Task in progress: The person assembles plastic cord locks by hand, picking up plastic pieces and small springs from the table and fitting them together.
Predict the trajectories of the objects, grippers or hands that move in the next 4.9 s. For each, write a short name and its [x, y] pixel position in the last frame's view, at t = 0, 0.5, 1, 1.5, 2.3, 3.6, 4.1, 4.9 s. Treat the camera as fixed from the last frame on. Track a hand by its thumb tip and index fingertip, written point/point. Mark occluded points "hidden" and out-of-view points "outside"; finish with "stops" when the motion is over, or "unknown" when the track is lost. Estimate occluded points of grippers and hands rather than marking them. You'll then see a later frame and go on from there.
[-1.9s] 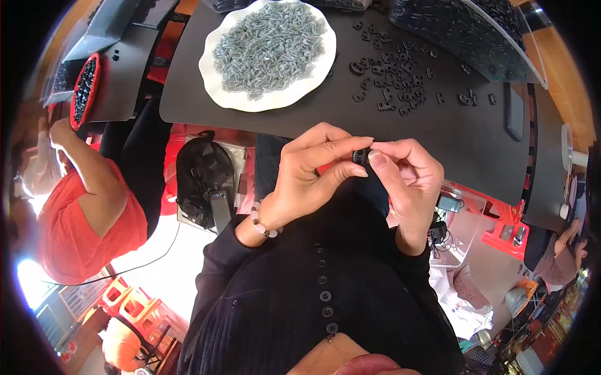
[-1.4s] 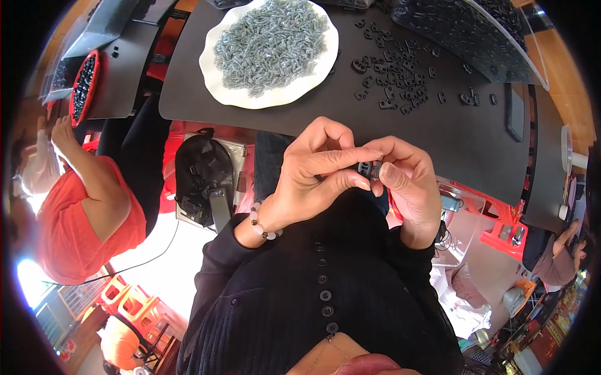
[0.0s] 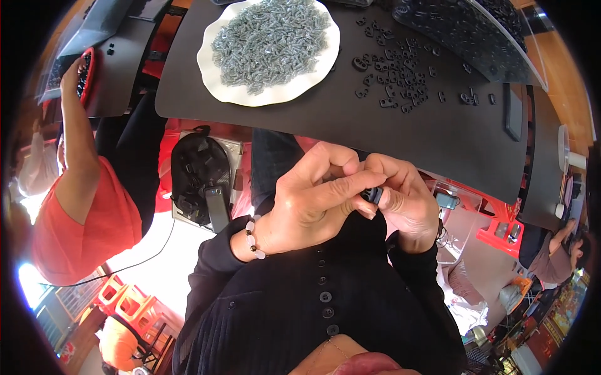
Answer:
black plastic cord lock: [372, 195] [367, 194] [362, 164] [361, 160] hidden hidden hidden hidden
black oval cord lock body: [360, 64] [360, 64] [360, 64] [360, 64] [360, 64] [361, 65] [349, 112] [335, 110]
left hand: [361, 192]/[384, 179] [353, 192]/[378, 179] [360, 178]/[365, 144] [360, 173]/[364, 144] outside [342, 129]/[347, 122] [339, 124]/[344, 113] [332, 122]/[329, 112]
right hand: [389, 199]/[365, 196] [378, 190]/[362, 191] [383, 156]/[347, 157] [381, 149]/[348, 155] [391, 150]/[363, 151] [368, 70]/[366, 56] [353, 116]/[352, 102] [334, 81]/[322, 72]

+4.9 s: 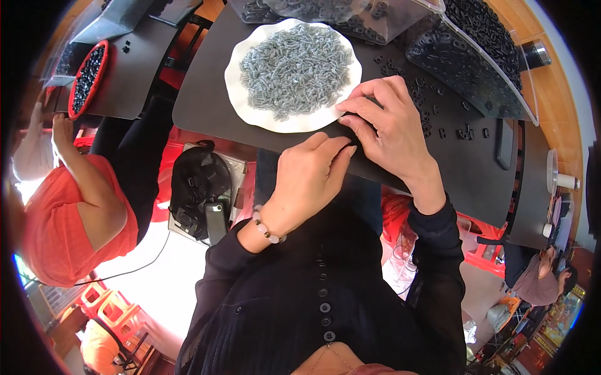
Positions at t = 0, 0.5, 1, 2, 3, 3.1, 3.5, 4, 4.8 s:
small black cord lock plunger: hidden hidden hidden hidden hidden hidden [390, 88] [375, 166] [373, 172]
left hand: [347, 153]/[345, 143] [329, 142]/[329, 132] [351, 171]/[354, 168] [346, 171]/[347, 171] [349, 172]/[349, 173] [350, 173]/[350, 174] [348, 169]/[348, 169] [357, 168]/[358, 165] [358, 172]/[358, 171]
right hand: [353, 116]/[344, 107] [359, 121]/[359, 119] [366, 174]/[369, 168] [391, 76]/[396, 72] [389, 76]/[393, 72] [391, 77]/[397, 75] [393, 89]/[398, 89] [379, 167]/[379, 155] [376, 175]/[377, 167]

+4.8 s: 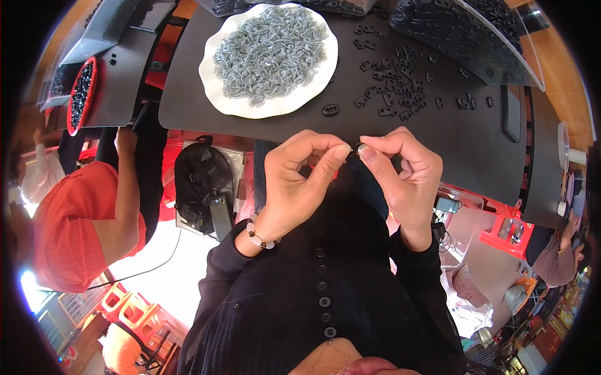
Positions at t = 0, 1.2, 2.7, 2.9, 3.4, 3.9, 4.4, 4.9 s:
black oval cord lock body: [331, 110] [331, 110] [331, 110] [337, 113] [341, 119] [349, 132] [356, 150] [364, 164]
small metal spring: [353, 150] [356, 154] [369, 149] [372, 150] [374, 148] [374, 145] [368, 151] hidden
small black cord lock plunger: [360, 149] [362, 155] [376, 152] [378, 152] [381, 150] [380, 148] [375, 153] [373, 164]
left hand: [343, 151]/[344, 150] [346, 155]/[349, 151] [334, 123]/[324, 103] [338, 122]/[330, 106] [343, 133]/[329, 107] [347, 144]/[346, 121] [352, 158]/[361, 137] [363, 176]/[364, 150]
right hand: [364, 152]/[364, 144] [367, 154]/[367, 148] [383, 151]/[381, 145] [385, 152]/[383, 146] [387, 149]/[386, 144] [386, 147]/[385, 141] [380, 152]/[381, 148] [374, 167]/[375, 159]

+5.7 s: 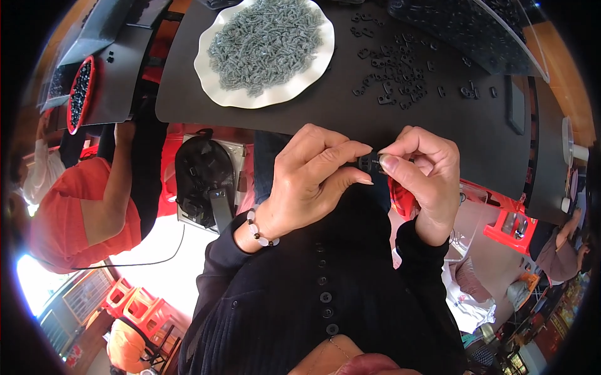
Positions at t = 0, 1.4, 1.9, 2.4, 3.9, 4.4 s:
black oval cord lock body: [365, 163] [367, 170] [370, 185] [370, 192] hidden hidden
small black cord lock plunger: [377, 163] [377, 170] [379, 185] [378, 192] hidden hidden
left hand: [366, 179]/[366, 150] [368, 183]/[368, 157] [373, 204]/[374, 170] [371, 200]/[379, 173] outside [248, 41]/[249, 34]
right hand: [385, 162]/[385, 160] [380, 171]/[371, 161] [387, 186]/[368, 183] [379, 194]/[368, 188] [399, 142]/[374, 145] [476, 52]/[455, 51]

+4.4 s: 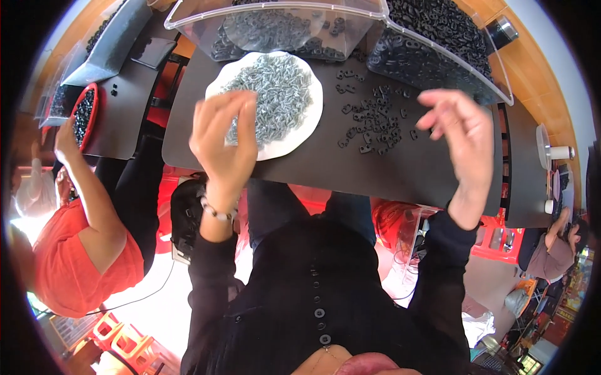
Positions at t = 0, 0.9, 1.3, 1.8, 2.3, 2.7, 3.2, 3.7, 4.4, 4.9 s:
handful of black plastic pieces: hidden hidden [439, 18] [356, 89] [360, 103] stops
left hand: [250, 100]/[251, 94] [257, 116]/[253, 115] unknown
right hand: [438, 98]/[422, 98] [429, 4]/[438, 10] outside [345, 91]/[358, 85] [360, 81]/[351, 77] [373, 90]/[362, 82] [371, 110]/[373, 104] [393, 123]/[392, 115] [375, 140]/[373, 128] [360, 132]/[366, 129]

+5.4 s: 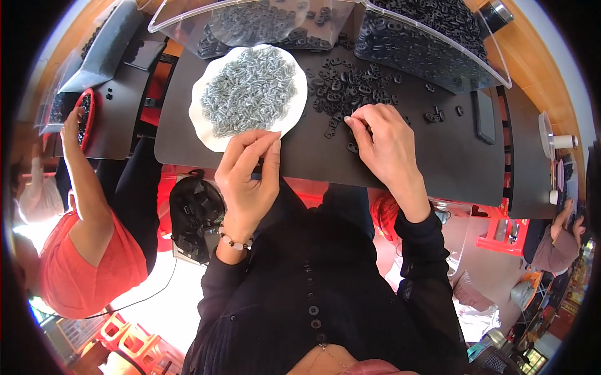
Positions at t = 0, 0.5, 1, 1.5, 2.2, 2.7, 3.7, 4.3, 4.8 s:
black oval cord lock body: hidden [356, 133] [347, 163] [329, 156] [310, 132] [310, 132] [310, 132] [310, 132] hidden
small black cord lock plunger: hidden hidden hidden hidden [372, 141] [365, 143] [366, 140] [312, 114] [274, 104]
small metal spring: hidden hidden hidden hidden hidden hidden hidden [252, 81] [253, 95]
left hand: [274, 144]/[276, 135] [301, 159]/[304, 146] [341, 175]/[341, 150] [329, 163]/[329, 150] [316, 156]/[308, 158] [247, 117]/[244, 114] [281, 85]/[275, 82] [244, 84]/[251, 81] [250, 101]/[247, 85]
right hand: [353, 120]/[359, 120] [361, 125]/[359, 133] [354, 154]/[351, 167] [337, 153]/[339, 150] [380, 147]/[380, 136] [371, 147]/[376, 143] [368, 145]/[369, 138] [315, 120]/[312, 109] [279, 109]/[272, 94]

